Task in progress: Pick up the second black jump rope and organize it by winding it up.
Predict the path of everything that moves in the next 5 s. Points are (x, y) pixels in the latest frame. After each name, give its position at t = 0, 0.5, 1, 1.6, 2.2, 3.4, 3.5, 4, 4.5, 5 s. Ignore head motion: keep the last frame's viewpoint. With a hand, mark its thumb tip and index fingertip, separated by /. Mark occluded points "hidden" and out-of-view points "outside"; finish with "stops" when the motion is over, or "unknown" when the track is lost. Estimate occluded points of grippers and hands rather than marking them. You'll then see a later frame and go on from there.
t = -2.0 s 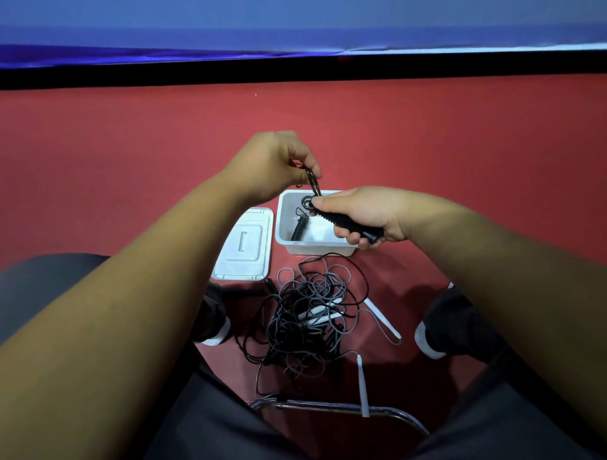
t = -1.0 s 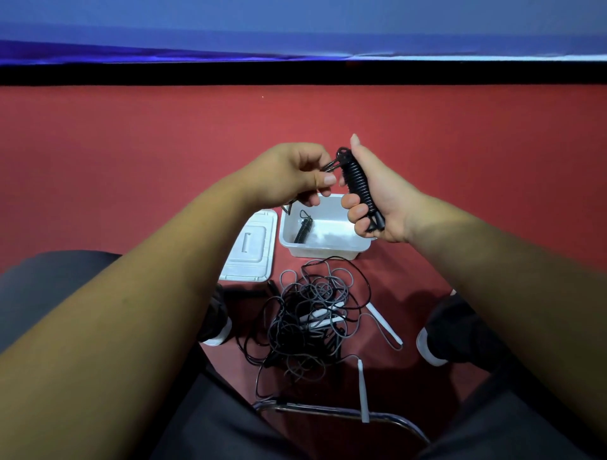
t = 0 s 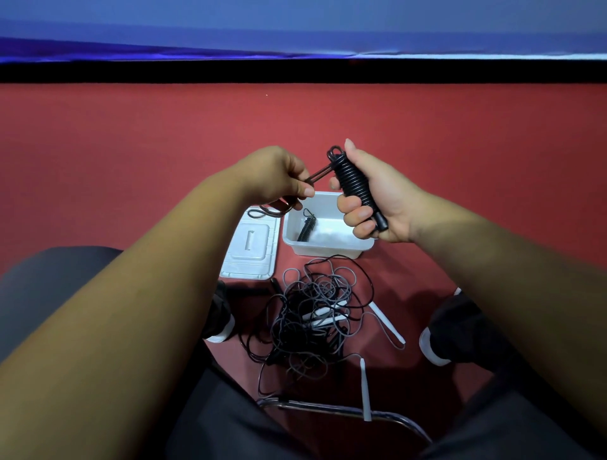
black jump rope: (354, 185) (349, 204) (343, 242) (356, 234) (362, 181) (369, 178) (370, 178) (353, 190) (346, 222) (352, 232)
left hand: (307, 194)/(306, 195) (304, 204)/(310, 205) (321, 185)/(329, 180) (318, 179)/(327, 179) (321, 190)/(328, 188) (318, 163)/(330, 174) (317, 178)/(329, 178) (311, 204)/(318, 194) (314, 193)/(326, 187) (318, 190)/(330, 186)
right hand: (343, 144)/(337, 186) (331, 175)/(298, 221) (312, 220)/(303, 245) (321, 215)/(335, 233) (345, 186)/(358, 185) (368, 148)/(354, 175) (367, 147)/(352, 173) (335, 159)/(315, 207) (320, 200)/(297, 224) (313, 214)/(325, 230)

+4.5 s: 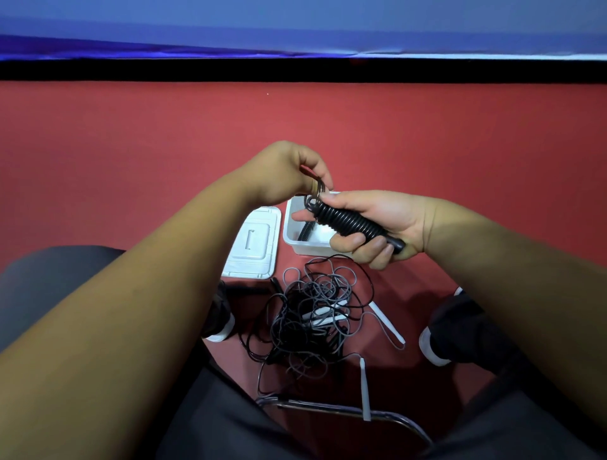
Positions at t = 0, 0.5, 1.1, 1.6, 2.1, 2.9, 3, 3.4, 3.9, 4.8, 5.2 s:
black jump rope: (347, 222) (353, 232) (350, 207) (353, 206) (357, 204) (347, 192) (346, 193) (341, 204) (343, 200) (344, 196) (341, 193)
left hand: (315, 192)/(327, 187) (319, 189)/(331, 185) (316, 202)/(320, 192) (332, 200)/(324, 193) (336, 188)/(330, 191) (318, 173)/(316, 175) (318, 171)/(317, 174) (310, 160)/(301, 163) (306, 167)/(306, 170) (314, 179)/(321, 175) (312, 182)/(320, 178)
right hand: (321, 200)/(298, 223) (314, 214)/(326, 229) (344, 161)/(338, 203) (345, 173)/(337, 199) (347, 171)/(338, 195) (339, 159)/(332, 174) (338, 159)/(329, 173) (331, 172)/(327, 191) (336, 172)/(332, 193) (335, 169)/(324, 167) (333, 173)/(320, 167)

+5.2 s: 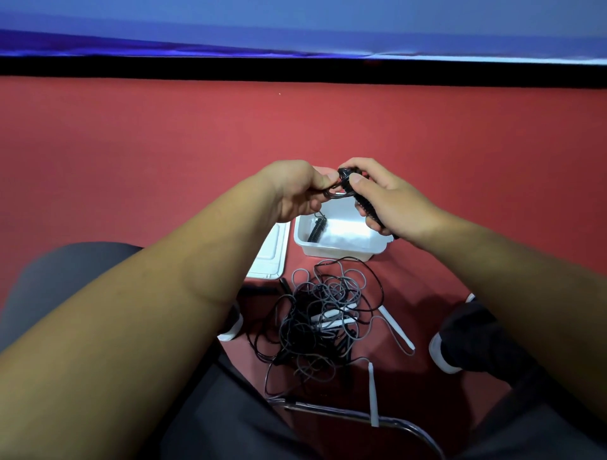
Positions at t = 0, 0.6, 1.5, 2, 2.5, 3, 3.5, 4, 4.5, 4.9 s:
black jump rope: (359, 196) (356, 187) (355, 176) (355, 187) (354, 186) (369, 186) (369, 185) (383, 172) (386, 162) (378, 170)
left hand: (330, 184)/(338, 180) (338, 167)/(343, 172) (333, 171)/(340, 168) (325, 178)/(335, 176) (327, 171)/(334, 166) (333, 148)/(341, 158) (343, 161)/(341, 167) (335, 164)/(328, 171) (327, 157)/(332, 159) (334, 152)/(325, 166)
right hand: (353, 175)/(339, 169) (355, 167)/(342, 164) (357, 158)/(345, 156) (352, 165)/(340, 160) (350, 163)/(336, 153) (365, 156)/(352, 179) (358, 164)/(361, 180) (373, 144)/(374, 168) (399, 116)/(372, 154) (385, 122)/(363, 156)

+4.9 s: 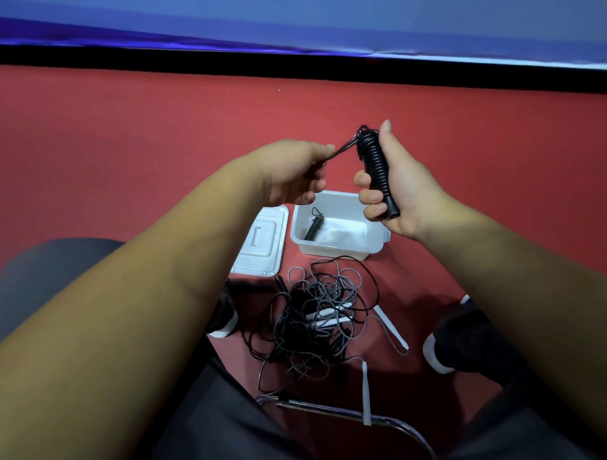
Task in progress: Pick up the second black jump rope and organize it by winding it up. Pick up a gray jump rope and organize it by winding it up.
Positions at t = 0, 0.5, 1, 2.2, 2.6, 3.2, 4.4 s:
black jump rope: (376, 169) (361, 176) (336, 173) (326, 223) (325, 230) stops
gray jump rope with white handles: (391, 327) (391, 327) (391, 327) (391, 327) (391, 327) (391, 327) (361, 213)
left hand: (332, 149)/(323, 164) (327, 164)/(324, 168) (287, 159)/(290, 174) (288, 203)/(296, 215) (287, 213)/(295, 225) (311, 274)/(312, 280) (366, 143)/(368, 148)
right hand: (384, 121)/(361, 155) (372, 138)/(353, 162) (318, 161)/(322, 170) (333, 223)/(333, 225) (339, 222)/(331, 226) (350, 281)/(349, 285) (358, 200)/(364, 202)

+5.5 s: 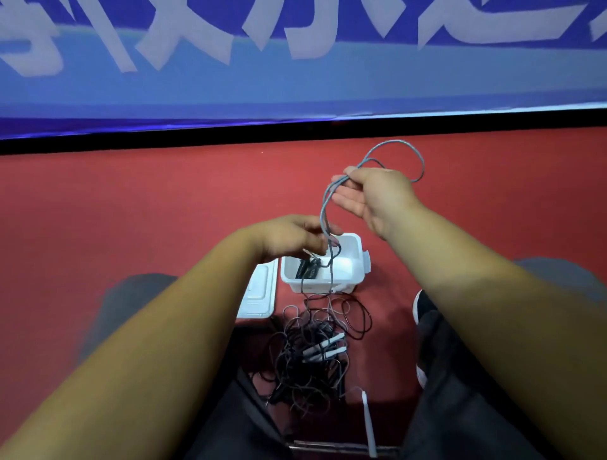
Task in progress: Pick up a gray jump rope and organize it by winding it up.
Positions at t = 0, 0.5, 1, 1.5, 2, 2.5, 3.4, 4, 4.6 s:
gray jump rope with white handles: (325, 209) (333, 208) (330, 209) (341, 207) (323, 215) (312, 231) (318, 231) (320, 221) (345, 214)
left hand: (322, 249)/(338, 235) (345, 224)/(342, 229) (331, 210)/(340, 217) (317, 177)/(328, 183) (283, 170)/(294, 172) (274, 182)/(291, 184) (301, 189)/(305, 187) (279, 172)/(295, 192) (326, 232)/(339, 235)
right hand: (347, 173)/(343, 175) (364, 175)/(362, 174) (371, 175)/(367, 173) (352, 219)/(337, 221) (329, 249)/(323, 243) (327, 253)/(325, 260) (324, 229)/(317, 228) (320, 212)/(320, 215) (369, 177)/(365, 177)

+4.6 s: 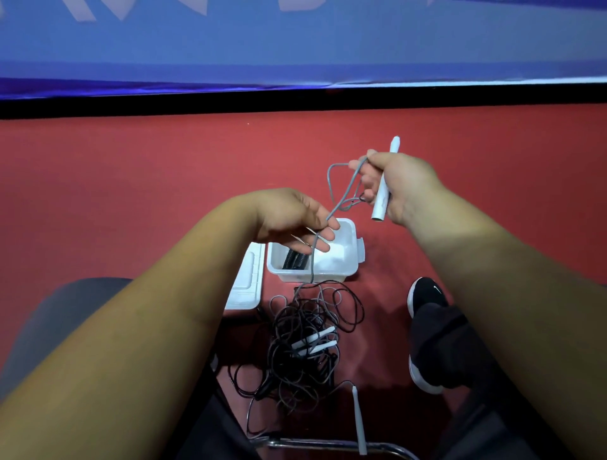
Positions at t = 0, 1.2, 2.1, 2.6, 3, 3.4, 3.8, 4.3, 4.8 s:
gray jump rope with white handles: (340, 204) (330, 209) (305, 210) (306, 196) (313, 202) (318, 205) (315, 205) (323, 207) (322, 212)
left hand: (317, 225)/(332, 230) (307, 238)/(334, 224) (271, 157)/(285, 158) (304, 195)/(317, 205) (307, 197)/(322, 212) (282, 149)/(294, 150) (260, 159)/(272, 168) (316, 230)/(330, 233) (297, 174)/(311, 176)
right hand: (370, 160)/(364, 160) (354, 169)/(346, 172) (311, 210)/(299, 221) (343, 153)/(330, 157) (374, 151)/(361, 152) (324, 224)/(309, 231) (316, 198)/(308, 208) (373, 141)/(364, 141) (327, 215)/(322, 221)

